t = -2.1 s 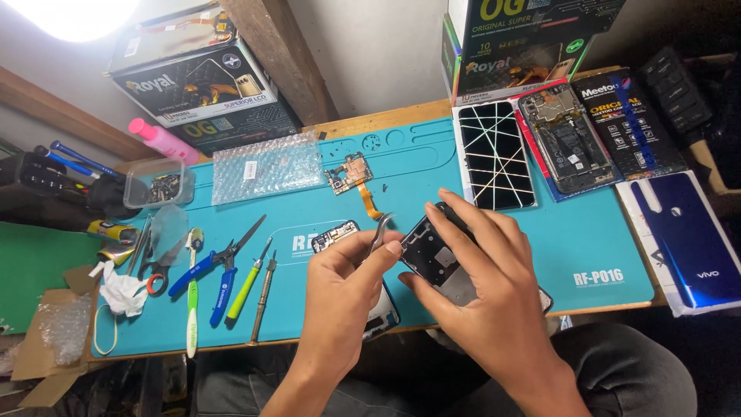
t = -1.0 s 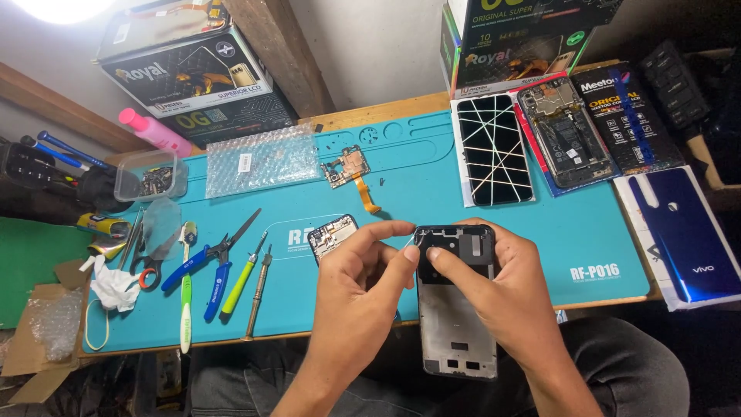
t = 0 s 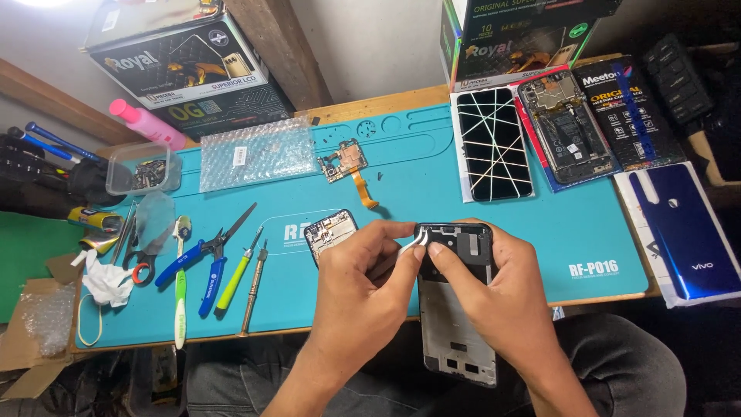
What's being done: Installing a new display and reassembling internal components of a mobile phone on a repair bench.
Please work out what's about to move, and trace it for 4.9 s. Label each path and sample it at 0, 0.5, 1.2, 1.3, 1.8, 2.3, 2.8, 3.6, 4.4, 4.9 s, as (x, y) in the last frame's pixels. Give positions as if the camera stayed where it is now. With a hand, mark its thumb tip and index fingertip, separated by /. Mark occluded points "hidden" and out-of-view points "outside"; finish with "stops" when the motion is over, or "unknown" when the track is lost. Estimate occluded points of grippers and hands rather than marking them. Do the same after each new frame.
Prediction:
phone midframe with black-patched back: (456, 303) (451, 288) (449, 304) (450, 304) (453, 306) (457, 306) (457, 314) (490, 269) (456, 300) (456, 284)
curved metal tweezers: (405, 247) (400, 243) (391, 256) (392, 258) (391, 257) (395, 251) (398, 252) (365, 235) (402, 243) (400, 241)
left hand: (419, 246)/(422, 237) (416, 241)/(415, 236) (412, 251)/(409, 251) (410, 252)/(410, 247) (412, 253)/(415, 235) (403, 255)/(414, 242) (397, 257)/(408, 251) (374, 235)/(383, 242) (408, 248)/(416, 235) (407, 242)/(419, 224)
right hand: (434, 245)/(427, 249) (429, 244)/(428, 243) (424, 245)/(425, 259) (426, 244)/(426, 259) (428, 243)/(427, 251) (423, 246)/(420, 263) (418, 248)/(408, 262) (472, 212)/(459, 219) (425, 246)/(424, 253) (440, 230)/(446, 193)

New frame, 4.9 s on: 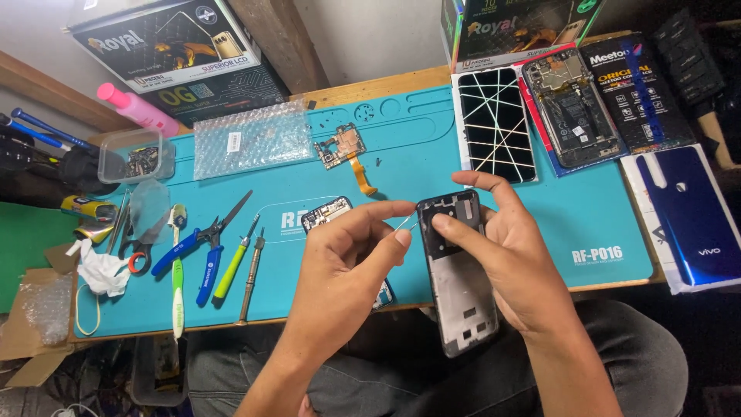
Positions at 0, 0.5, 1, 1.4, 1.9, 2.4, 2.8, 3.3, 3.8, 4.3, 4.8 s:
phone midframe with black-patched back: (457, 272) (451, 270) (460, 272) (460, 272) (453, 276) (491, 255) (460, 269) (463, 275) (494, 220) (638, 201) (642, 224)
curved metal tweezers: (399, 228) (406, 219) (414, 217) (414, 218) (411, 221) (416, 204) (400, 212) (377, 201) (377, 230) (462, 240) (493, 235)
left hand: (407, 229)/(419, 211) (421, 221)/(420, 226) (423, 221)/(427, 209) (423, 222)/(428, 213) (421, 224)/(423, 222) (425, 213)/(428, 211) (407, 217)/(411, 201) (406, 205)/(401, 193) (406, 216)/(407, 227) (470, 247)/(495, 236) (495, 240)/(503, 247)
right hand: (440, 217)/(447, 179) (455, 206)/(445, 192) (447, 213)/(443, 218) (445, 216)/(444, 221) (433, 220)/(453, 234) (499, 174)/(433, 164) (463, 191)/(404, 177) (455, 196)/(406, 188) (639, 235)/(511, 130) (725, 271)/(640, 122) (713, 314)/(674, 135)

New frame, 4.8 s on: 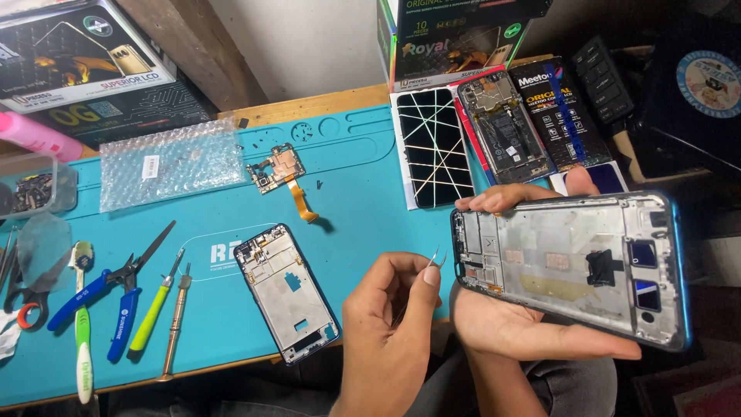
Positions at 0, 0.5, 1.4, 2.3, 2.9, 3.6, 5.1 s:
phone midframe with black-patched back: (562, 261) (548, 296) (532, 310) (531, 309) (421, 244) (381, 268) (411, 253)
silver phone midframe with blue rim: (286, 292) (286, 292) (286, 292) (286, 292) (286, 292) (297, 289) (279, 311)
curved metal tweezers: (430, 265) (433, 264) (432, 267) (427, 268) (227, 303) (223, 253) (205, 314)
left hand: (432, 271)/(440, 277) (438, 268)/(441, 279) (434, 272)/(436, 275) (426, 276)/(420, 278) (229, 315)/(249, 302) (247, 248)/(235, 234) (237, 305)/(239, 300)
right hand: (628, 359)/(585, 169) (625, 379)/(584, 185) (630, 390)/(582, 197) (601, 396)/(559, 208) (454, 280)/(400, 190) (427, 222)/(348, 224) (467, 211)/(369, 205)

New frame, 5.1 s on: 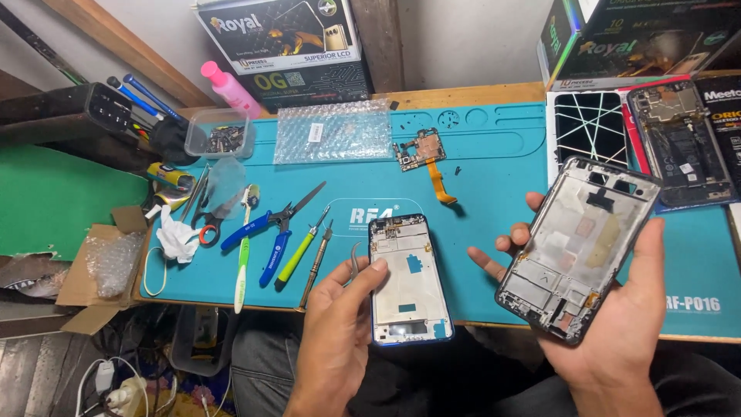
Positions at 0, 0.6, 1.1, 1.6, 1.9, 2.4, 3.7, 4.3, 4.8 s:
phone midframe with black-patched back: (577, 249) (560, 248) (633, 241) (729, 271) (702, 251) (706, 282) outside (707, 340) (685, 354)
silver phone midframe with blue rim: (408, 279) (424, 297) (399, 263) (418, 276) (499, 334) (558, 361) (386, 261) (394, 259) (394, 259)
curved metal tweezers: (354, 264) (373, 274) (362, 267) (375, 265) (428, 306) (478, 336) (337, 256) (504, 270) (538, 281)
left hand: (384, 263)/(380, 260) (395, 274)/(400, 268) (384, 260)/(379, 255) (400, 268)/(391, 261) (457, 308)/(451, 289) (495, 320)/(479, 307) (371, 257)/(354, 264) (501, 275)/(501, 267) (549, 282)/(550, 284)
right hand: (661, 216)/(535, 195) (642, 220)/(518, 196) (727, 269)/(614, 182) outside/(727, 201) outside/(735, 187) (732, 291)/(710, 192) outside (701, 412)/outside (675, 373)/outside

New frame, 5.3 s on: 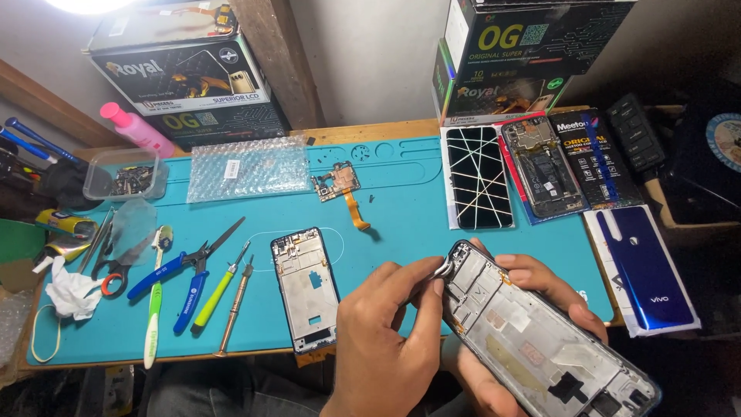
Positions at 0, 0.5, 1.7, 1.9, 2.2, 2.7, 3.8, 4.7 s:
phone midframe with black-patched back: (538, 342) (541, 340) (518, 336) (516, 335) (515, 340) (523, 340) (403, 283) (427, 264)
curved metal tweezers: (438, 272) (440, 269) (422, 273) (419, 274) (405, 283) (408, 286) (205, 243) (135, 261)
left hand: (437, 281)/(442, 258) (433, 282)/(441, 261) (411, 283)/(424, 266) (411, 286)/(422, 267) (416, 287)/(415, 277) (417, 289)/(418, 282) (202, 258)/(210, 231) (168, 288)/(172, 278)
right hand: (495, 410)/(583, 312) (529, 366)/(557, 298) (442, 378)/(546, 297) (443, 379)/(551, 290) (437, 376)/(549, 305) (443, 366)/(558, 304) (410, 233)/(363, 239) (439, 215)/(390, 233)

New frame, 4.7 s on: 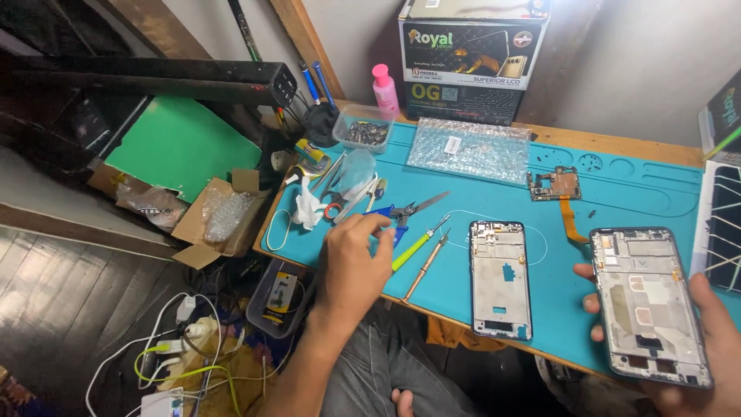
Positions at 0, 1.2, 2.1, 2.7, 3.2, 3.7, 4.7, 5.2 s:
phone midframe with black-patched back: (646, 305) (633, 313) (672, 349) (681, 351) (687, 352) (696, 354) (695, 358) (673, 370)
straight metal tweezers: (328, 175) (306, 172) (661, 256) (661, 257) (657, 261) (629, 273) (638, 262) hidden
left hand: (385, 232)/(388, 225) (369, 154)/(377, 150) (637, 269)/(636, 253) (641, 268)/(639, 257) (642, 272)/(645, 262) (644, 275)/(647, 264) (590, 277)/(613, 286) (608, 281)/(603, 298)
right hand: (694, 258)/(598, 256) (674, 274)/(593, 249) (725, 300)/(629, 267) (739, 303)/(645, 255) outside/(661, 248) outside/(669, 247) outside/(655, 251) (688, 307)/(608, 258)

